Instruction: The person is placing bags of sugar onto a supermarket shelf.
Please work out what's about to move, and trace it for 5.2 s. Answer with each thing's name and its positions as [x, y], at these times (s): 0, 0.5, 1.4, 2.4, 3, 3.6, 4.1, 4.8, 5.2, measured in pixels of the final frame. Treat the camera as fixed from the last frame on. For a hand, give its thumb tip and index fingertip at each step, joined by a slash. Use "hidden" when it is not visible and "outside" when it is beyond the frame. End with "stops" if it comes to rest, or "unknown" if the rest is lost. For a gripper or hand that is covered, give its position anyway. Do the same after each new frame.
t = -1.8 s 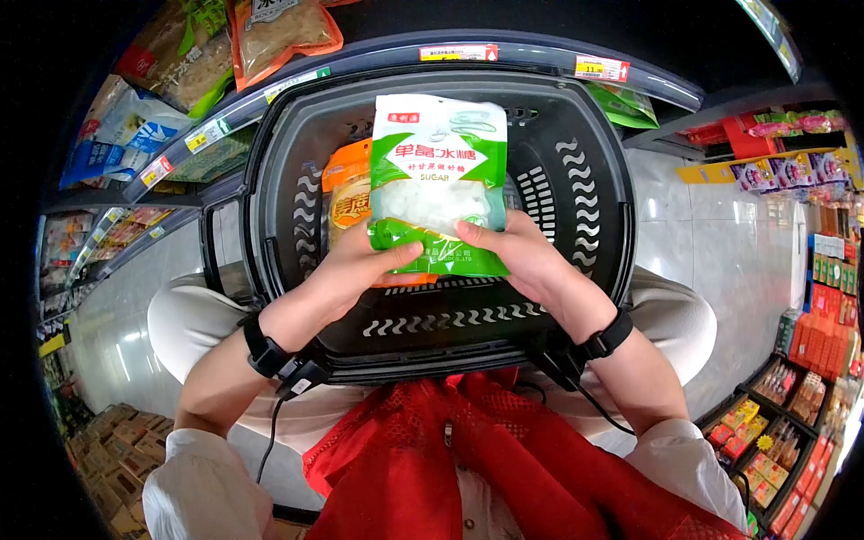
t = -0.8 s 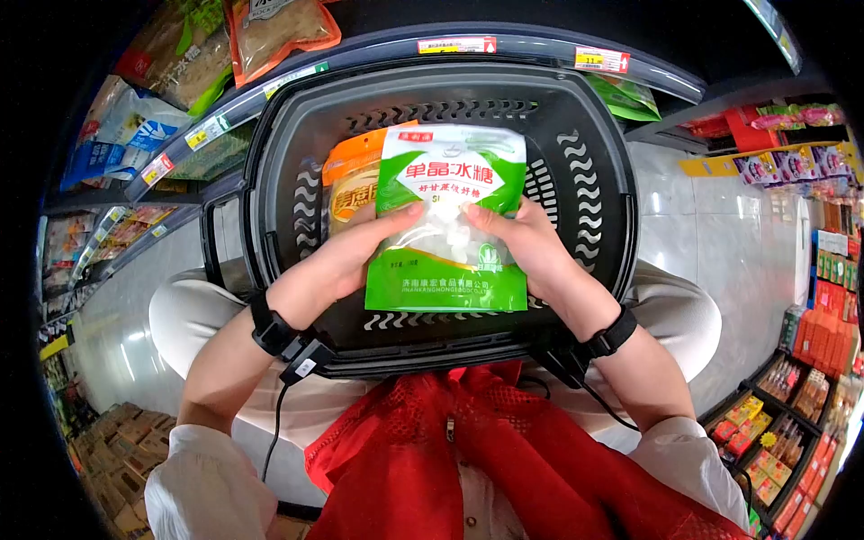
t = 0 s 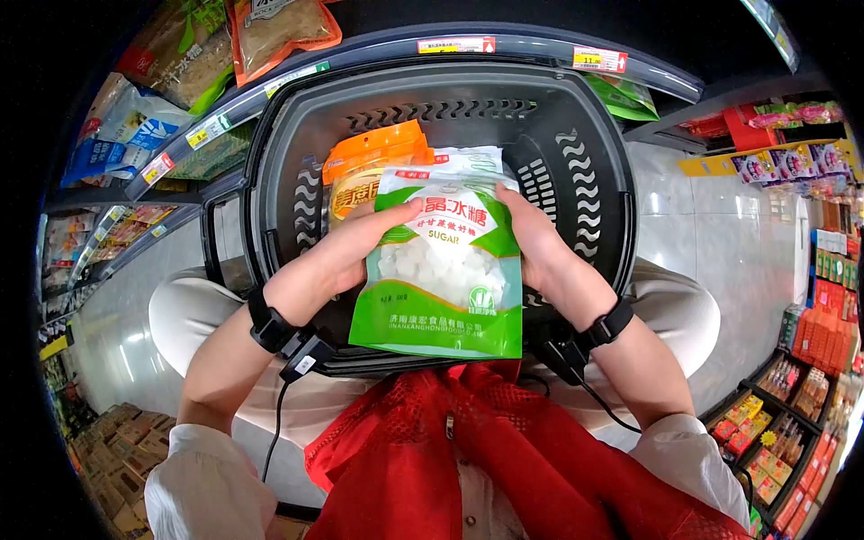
green and white rock sugar bag: [441, 261] [446, 224] [445, 181] [434, 200] [454, 197] [478, 203] [474, 201] stops
left hand: [424, 197]/[433, 203] [416, 207]/[427, 200] [421, 216]/[416, 173] [426, 215]/[430, 191] [430, 211]/[436, 191] [348, 153]/[359, 121] [352, 155]/[365, 121] [409, 268]/[423, 197] [400, 262]/[404, 180]
right hand: [492, 184]/[464, 195] [488, 184]/[461, 192] [490, 177]/[475, 164] [470, 192]/[458, 188] [485, 183]/[482, 169] [493, 193]/[496, 183] [477, 201]/[498, 184] [437, 203]/[447, 167] [432, 213]/[438, 177]

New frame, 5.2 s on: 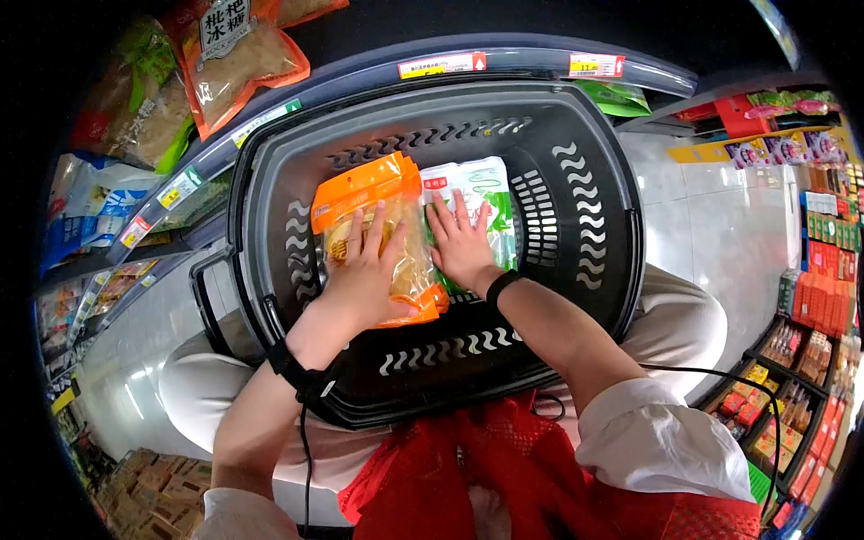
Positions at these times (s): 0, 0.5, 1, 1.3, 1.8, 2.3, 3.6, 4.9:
green and white rock sugar bag: hidden hidden hidden hidden hidden hidden outside [579, 77]
right hand: [430, 244]/[432, 205] [433, 247]/[433, 206] [440, 228]/[441, 189] [438, 232]/[440, 190] unknown

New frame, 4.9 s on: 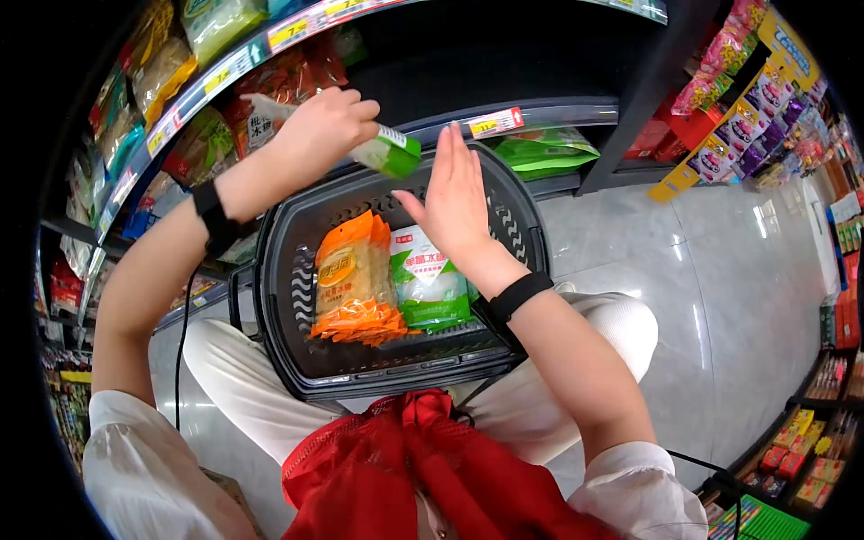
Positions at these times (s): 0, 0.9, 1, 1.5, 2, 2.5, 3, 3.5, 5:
green and white rock sugar bag: [354, 139] [357, 270] [358, 276] [347, 252] [360, 266] [356, 274] [363, 295] [374, 313] [377, 275]
left hand: [356, 135]/[359, 132] [316, 234]/[311, 230] [314, 239]/[311, 238] [338, 265]/[355, 263] [353, 298]/[362, 278] [342, 255]/[358, 251] [339, 245]/[361, 253] [351, 271]/[368, 273] [354, 273]/[370, 269]
right hand: [403, 189]/[449, 127] [366, 241]/[374, 251] [367, 253]/[379, 259] [362, 264]/[370, 259] [368, 261]/[374, 260] [359, 274]/[365, 260] [365, 252]/[370, 252] [410, 265]/[399, 276] [413, 223]/[401, 232]

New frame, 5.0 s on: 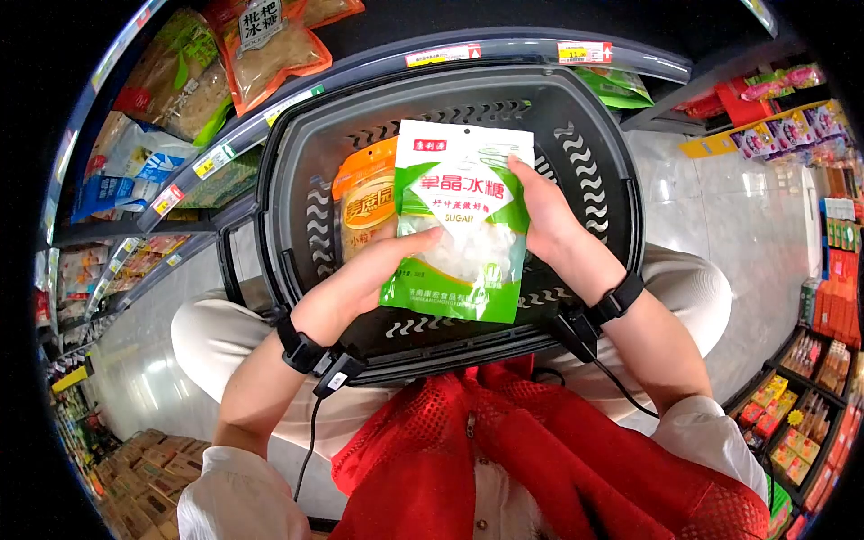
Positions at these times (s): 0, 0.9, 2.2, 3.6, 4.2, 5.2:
green and white rock sugar bag: [459, 221] [435, 185] [444, 206] [423, 195] [431, 177] [438, 172]
left hand: [440, 222]/[446, 213] [404, 183]/[422, 173] [408, 202]/[423, 198] [428, 241]/[422, 205] [411, 187]/[420, 170] [391, 178]/[416, 164]
right hand: [507, 156]/[482, 164] [477, 173]/[463, 159] [467, 186]/[462, 181] [460, 208]/[461, 204] [462, 206]/[460, 180] [484, 182]/[469, 164]

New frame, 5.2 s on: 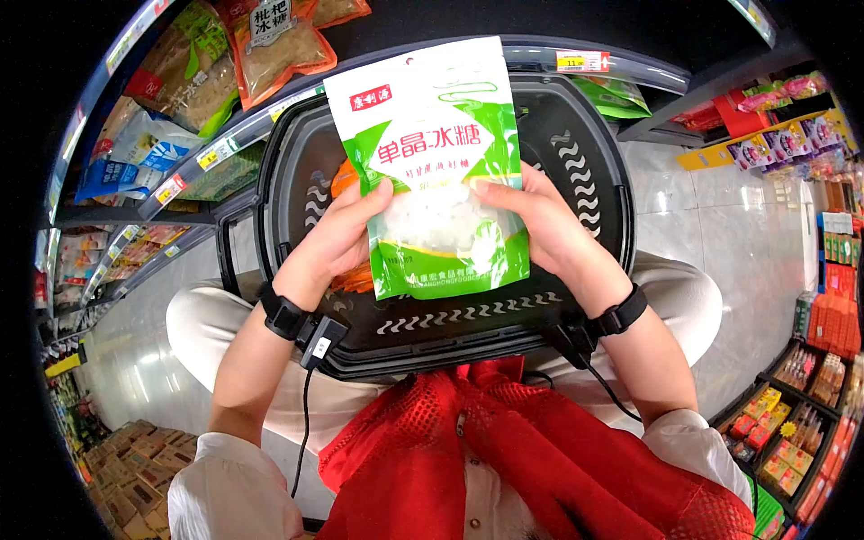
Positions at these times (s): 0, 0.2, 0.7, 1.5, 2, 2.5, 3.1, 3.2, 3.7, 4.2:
green and white rock sugar bag: [433, 171] [445, 184] [501, 169] [471, 206] stops
left hand: [387, 174]/[412, 163] [411, 196]/[424, 175] [363, 165]/[359, 146] [335, 167]/[349, 144] [364, 155]/[377, 141] [347, 142]/[364, 126] [377, 177]/[391, 161] [379, 179]/[391, 162] [386, 196]/[384, 177] outside
right hand: [476, 180]/[463, 163] [477, 184]/[465, 168] [525, 159]/[521, 144] [478, 210]/[491, 193] [436, 215]/[439, 171] [438, 229]/[429, 187] [445, 213]/[437, 183] [460, 204]/[458, 183] [522, 172]/[532, 142] [541, 152]/[552, 136]

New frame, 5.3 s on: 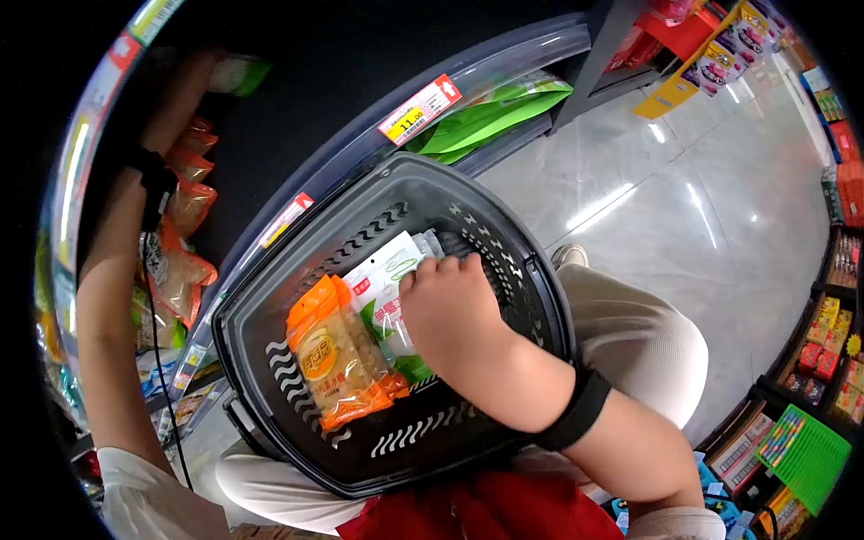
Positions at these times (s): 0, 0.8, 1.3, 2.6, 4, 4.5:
green and white rock sugar bag: [235, 76] [252, 340] [338, 388] [322, 375] [337, 402] [349, 406]
left hand: [211, 57]/[214, 47] [250, 392]/[258, 389] [257, 389]/[259, 356] [294, 399]/[306, 371] [275, 394]/[296, 372] [283, 394]/[307, 374]
right hand: [433, 304]/[431, 282] [334, 388]/[330, 319] [332, 413]/[338, 397] [310, 381]/[309, 348] [306, 384]/[312, 366] [313, 366]/[323, 352]

